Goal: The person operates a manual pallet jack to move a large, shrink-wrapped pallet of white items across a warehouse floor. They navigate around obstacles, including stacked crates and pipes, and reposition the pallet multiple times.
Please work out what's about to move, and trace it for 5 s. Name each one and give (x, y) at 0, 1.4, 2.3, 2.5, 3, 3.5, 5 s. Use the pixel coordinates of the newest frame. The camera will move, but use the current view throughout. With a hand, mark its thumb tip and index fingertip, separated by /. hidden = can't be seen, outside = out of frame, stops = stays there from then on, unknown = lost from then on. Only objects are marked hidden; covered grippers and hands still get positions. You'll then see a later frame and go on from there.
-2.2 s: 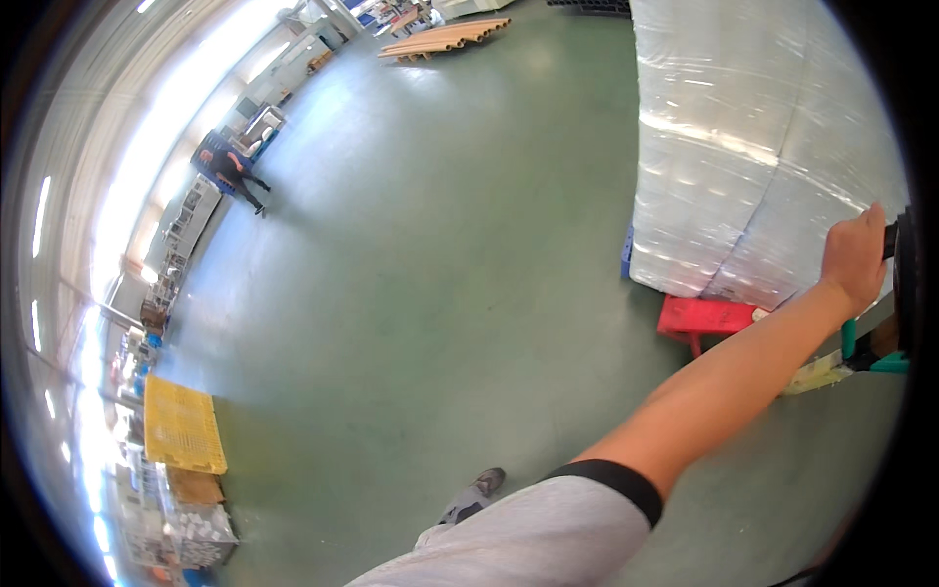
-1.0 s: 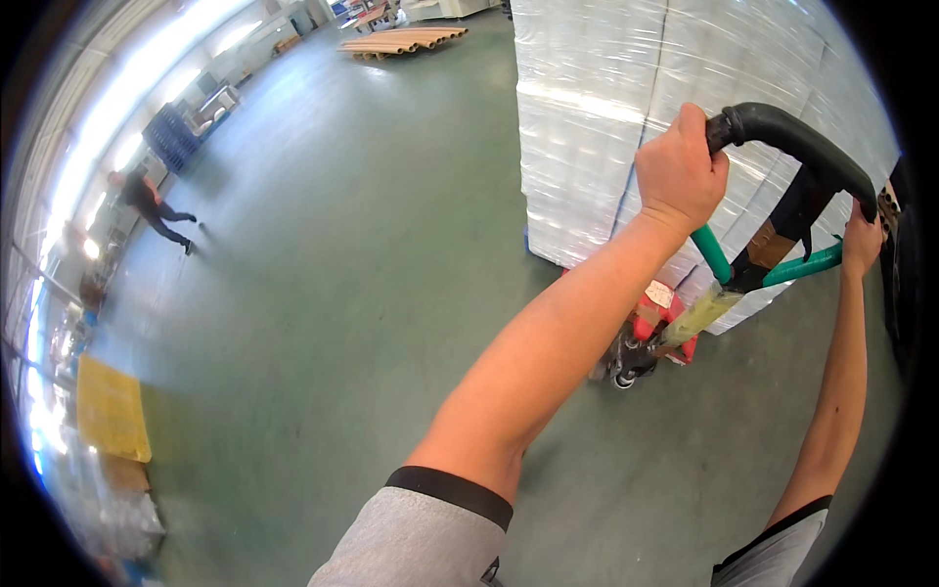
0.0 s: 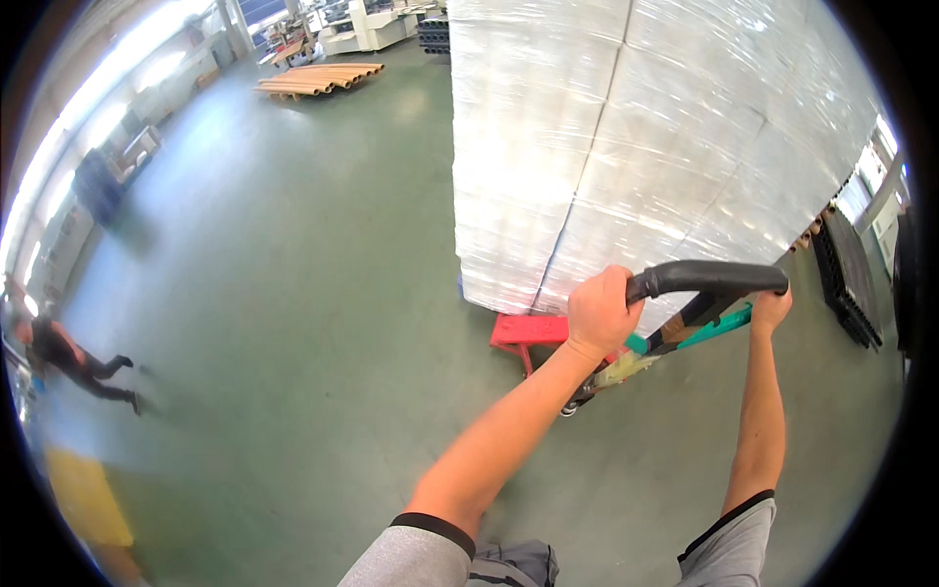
red pallet jack with green and black handle: (602, 360) (662, 285) (711, 337) (685, 357) (655, 369) (621, 373) (632, 357)
shrink-wrapped pallet of white items: (631, 154) (686, 139) (721, 175) (696, 174) (676, 176) (613, 180) (613, 180)
left hand: (636, 294)/(626, 279) (723, 377)/(714, 370) (689, 340)/(688, 337) (687, 331)/(685, 327) (596, 244)/(579, 251) (606, 236)/(588, 236) (599, 292)/(589, 292)
right hand: (771, 276)/(774, 271) (733, 200)/(729, 207) (713, 196)/(714, 197) (705, 199)/(705, 192) (738, 278)/(740, 266) (752, 277)/(754, 267) (753, 344)/(757, 329)

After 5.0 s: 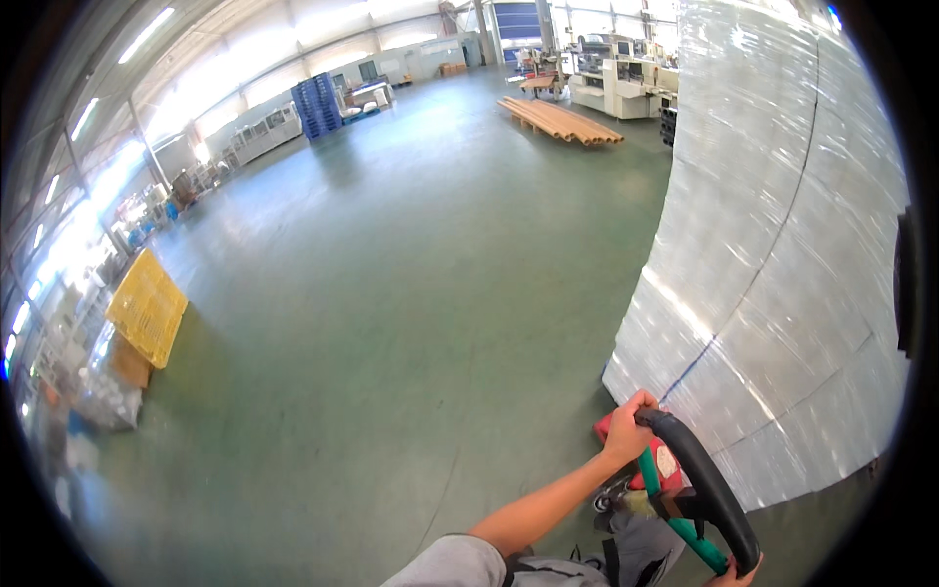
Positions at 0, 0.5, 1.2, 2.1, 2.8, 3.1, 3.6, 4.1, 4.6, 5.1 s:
red pallet jack with green and black handle: (648, 484) (624, 498) (621, 504) hidden hidden hidden hidden hidden (112, 457) (97, 440)
left hand: (657, 416)/(650, 410) (581, 452)/(575, 439) outside unknown
right hand: (741, 556)/(755, 546) outside (726, 507)/(694, 528) outside (153, 561)/(166, 568) (128, 551)/(139, 558) (113, 529)/(122, 536) unknown

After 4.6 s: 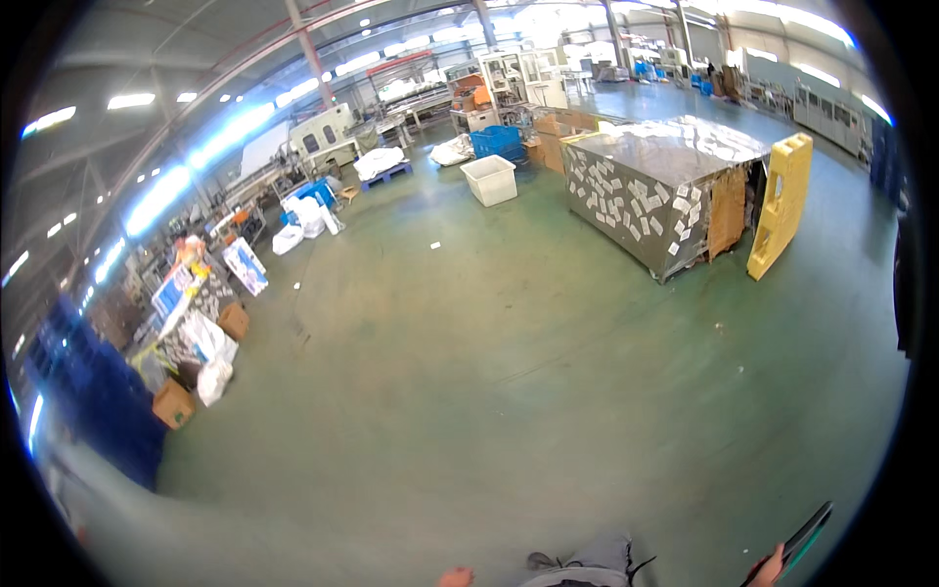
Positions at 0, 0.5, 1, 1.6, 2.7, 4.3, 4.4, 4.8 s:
red pallet jack with green and black handle: (804, 537) (774, 391) (707, 284) (610, 274) (535, 206) (467, 198) hidden hidden
left hand: (470, 574)/(465, 571) (479, 472)/(473, 473) (467, 378)/(469, 384) (445, 308)/(446, 314) (436, 280)/(435, 286) (385, 251)/(387, 258) (380, 239)/(381, 245) (339, 271)/(344, 278)
right hand: (778, 546)/(766, 560) (744, 374)/(739, 386) (688, 270)/(686, 278) (618, 197)/(617, 202) (589, 131)/(589, 134) unknown

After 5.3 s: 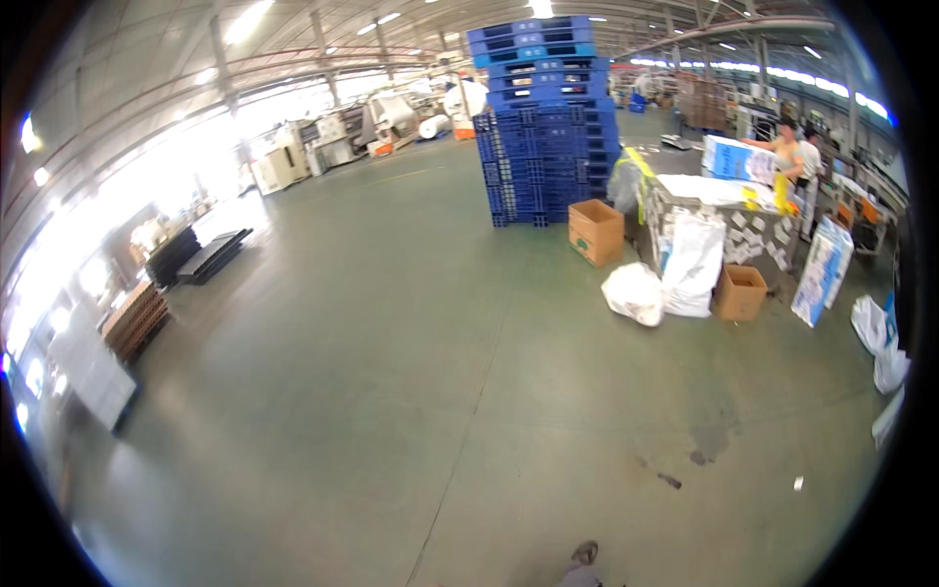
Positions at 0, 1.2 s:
left hand: outside (484, 269)/(484, 274)
right hand: outside (582, 313)/(586, 317)

